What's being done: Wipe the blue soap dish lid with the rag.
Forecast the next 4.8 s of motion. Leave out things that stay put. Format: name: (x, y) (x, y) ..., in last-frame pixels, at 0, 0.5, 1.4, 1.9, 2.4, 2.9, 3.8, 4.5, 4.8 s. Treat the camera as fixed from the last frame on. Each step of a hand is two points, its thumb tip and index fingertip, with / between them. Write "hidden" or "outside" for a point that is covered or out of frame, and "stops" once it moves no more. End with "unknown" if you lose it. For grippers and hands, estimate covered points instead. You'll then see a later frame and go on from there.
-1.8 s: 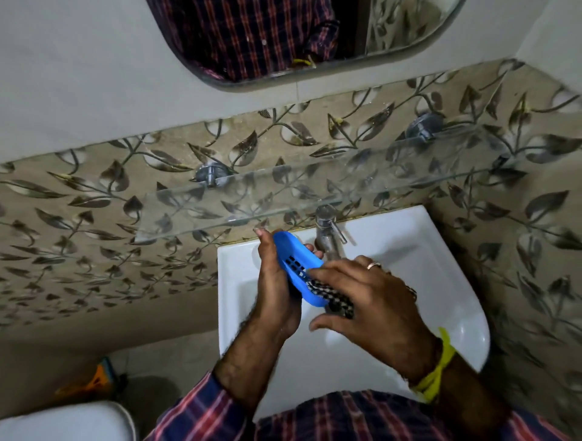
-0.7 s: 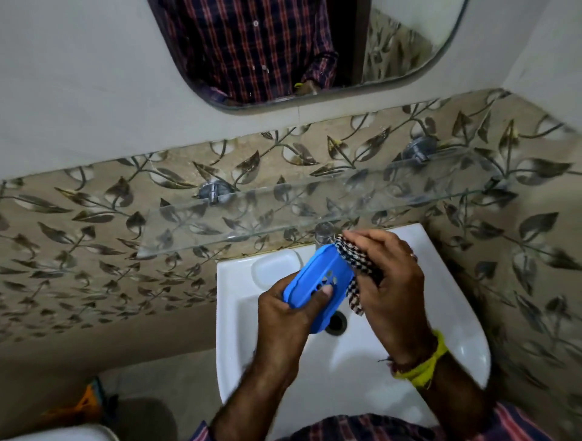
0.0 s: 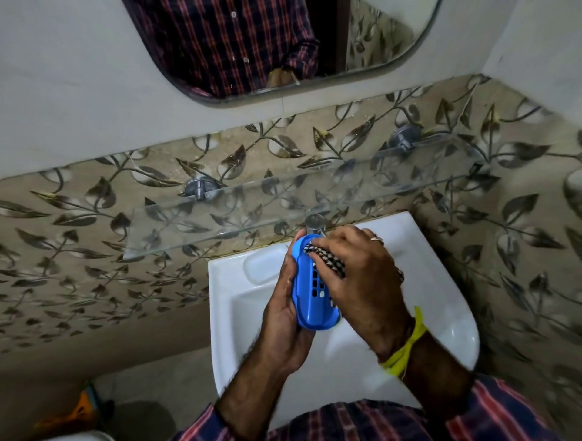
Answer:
blue slotted soap dish lid: (315, 283) (309, 287) (311, 273) (308, 268) (297, 270) (305, 269) (312, 289) (305, 286) (298, 276)
black and white checkered rag: (329, 261) (327, 274) (329, 286) (339, 311) (341, 313) (335, 297) (338, 268) (334, 270) (336, 281)
left hand: (293, 258)/(313, 242) (295, 260)/(306, 239) (293, 249)/(305, 230) (278, 249)/(312, 244) (269, 249)/(305, 249) (280, 249)/(321, 250) (291, 264)/(307, 250) (284, 257)/(297, 240) (277, 248)/(290, 233)
right hand: (316, 254)/(317, 239) (320, 271)/(310, 256) (322, 292)/(316, 271) (324, 310)/(319, 298) (327, 315)/(323, 303) (320, 294)/(321, 282) (324, 261)/(322, 251) (314, 257)/(316, 251) (313, 265)/(316, 259)

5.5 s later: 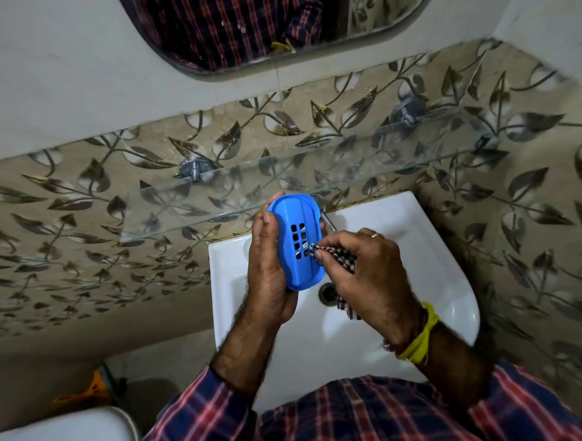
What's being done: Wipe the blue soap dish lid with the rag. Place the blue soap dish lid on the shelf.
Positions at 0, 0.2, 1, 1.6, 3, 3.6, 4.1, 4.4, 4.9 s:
blue slotted soap dish lid: (298, 241) (299, 240) (314, 255) (300, 256) (280, 311) (267, 318) (284, 252) (296, 178) (307, 163)
black and white checkered rag: (343, 262) (343, 273) (338, 288) (321, 290) (341, 306) (338, 324) (340, 296) (353, 272) (374, 264)
left hand: (273, 215)/(290, 201) (276, 213)/(291, 202) (298, 224)/(307, 215) (267, 236)/(300, 221) (287, 292)/(277, 273) (294, 338)/(269, 293) (309, 283)/(268, 218) (324, 204)/(278, 149) (327, 183)/(291, 128)
right hand: (319, 252)/(321, 242) (313, 269)/(317, 259) (319, 295)/(319, 288) (299, 291)/(297, 285) (350, 276)/(337, 275) (344, 299)/(336, 295) (351, 257)/(329, 259) (362, 244)/(344, 240) (385, 237)/(364, 236)

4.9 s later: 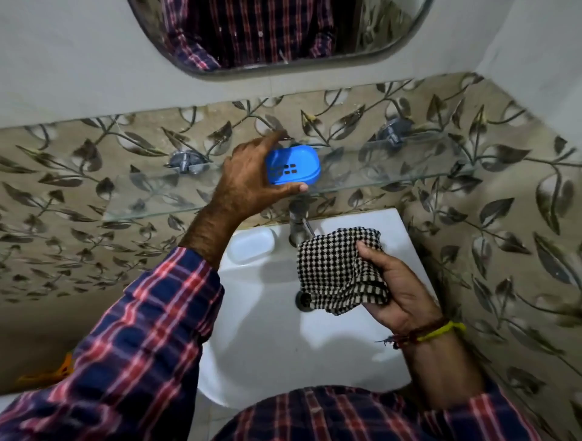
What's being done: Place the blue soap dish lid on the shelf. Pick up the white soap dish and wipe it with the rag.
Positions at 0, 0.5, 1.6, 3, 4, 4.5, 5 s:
black and white checkered rag: (341, 270) (336, 276) (335, 287) (294, 304) (300, 302) (308, 308) (307, 313)
white soap dish: (251, 245) (251, 245) (248, 257) (268, 290) (281, 277) (289, 287) (287, 287)
left hand: (307, 188)/(280, 132) (308, 253)/(290, 226) (258, 279)/(235, 277) (261, 250)/(286, 246) (277, 232)/(307, 234) (284, 239)/(312, 242) (279, 236)/(308, 242)
right hand: (354, 246)/(335, 243) (342, 249)/(326, 247) (339, 265)/(338, 256) (276, 268)/(273, 264) (284, 269)/(276, 261) (291, 278)/(282, 272) (286, 286)/(277, 281)

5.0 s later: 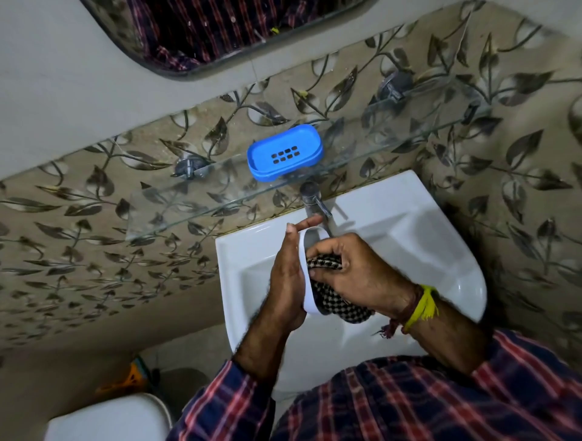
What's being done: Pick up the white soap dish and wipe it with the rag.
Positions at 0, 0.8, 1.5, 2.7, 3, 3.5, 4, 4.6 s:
black and white checkered rag: (336, 293) (348, 270) (327, 285) (317, 277) (311, 269) (337, 256) (372, 240) (310, 241)
white soap dish: (311, 271) (318, 246) (302, 262) (299, 242) (300, 238) (306, 239) (301, 237) (310, 257)
left hand: (294, 222)/(324, 222) (330, 272)/(325, 223) (277, 224)/(313, 230) (280, 224)/(312, 223) (281, 222)/(321, 229) (284, 219)/(318, 219) (275, 219)/(318, 223) (281, 232)/(315, 223)
right hand: (310, 270)/(300, 266) (319, 242)/(318, 245) (302, 267)/(293, 259) (297, 262)/(288, 260) (296, 270)/(285, 272) (321, 272)/(298, 279) (324, 272)/(310, 273) (300, 243)/(291, 227)

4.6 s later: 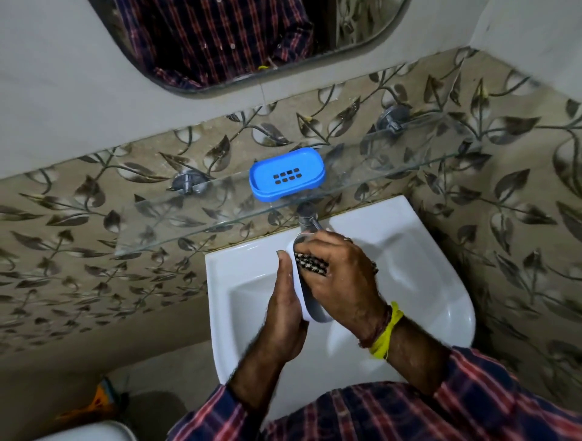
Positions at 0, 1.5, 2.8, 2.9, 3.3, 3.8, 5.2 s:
black and white checkered rag: (312, 265) (307, 297) (307, 261) (311, 263) (313, 292) (301, 300) (322, 291)
white soap dish: (309, 280) (295, 260) (294, 266) (298, 265) (305, 262) (288, 259) (298, 273)
left hand: (280, 254)/(314, 245) (262, 245)/(304, 247) (272, 245)/(307, 236) (272, 242)/(307, 231) (281, 241)/(298, 230) (265, 241)/(293, 231) (284, 246)/(307, 235)
right hand: (302, 266)/(292, 250) (314, 299)/(297, 297) (301, 263)/(302, 257) (310, 266)/(311, 263) (311, 293)/(305, 283) (306, 298)/(284, 294) (296, 253)/(290, 244)

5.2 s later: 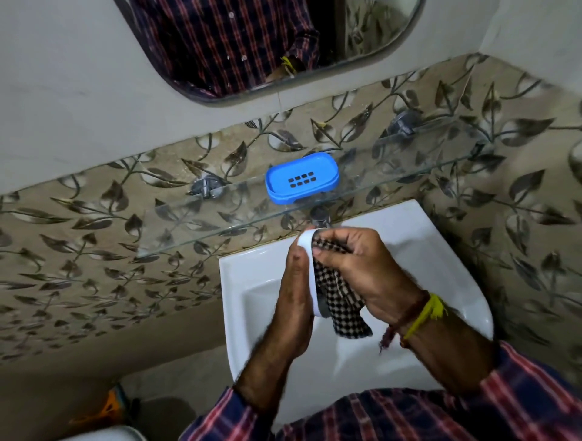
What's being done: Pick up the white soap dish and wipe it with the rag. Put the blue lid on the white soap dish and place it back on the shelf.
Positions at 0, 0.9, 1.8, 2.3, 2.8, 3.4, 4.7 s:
blue slotted soap dish lid: (302, 178) (302, 178) (302, 178) (302, 178) (302, 178) (302, 178) (335, 234)
black and white checkered rag: (339, 289) (326, 280) (346, 313) (278, 292) (244, 257) (226, 269) (226, 269)
white soap dish: (314, 273) (303, 283) (297, 281) (238, 295) (216, 290) (265, 269) (290, 230)
left hand: (301, 246)/(322, 236) (275, 260)/(297, 245) (315, 291)/(283, 258) (257, 306)/(229, 277) (235, 305)/(207, 271) (288, 290)/(252, 247) (281, 219)/(291, 216)
right hand: (313, 253)/(307, 244) (313, 270)/(309, 261) (358, 288)/(354, 286) (282, 276)/(281, 273) (275, 257)/(282, 248) (300, 244)/(308, 247) (338, 233)/(344, 184)

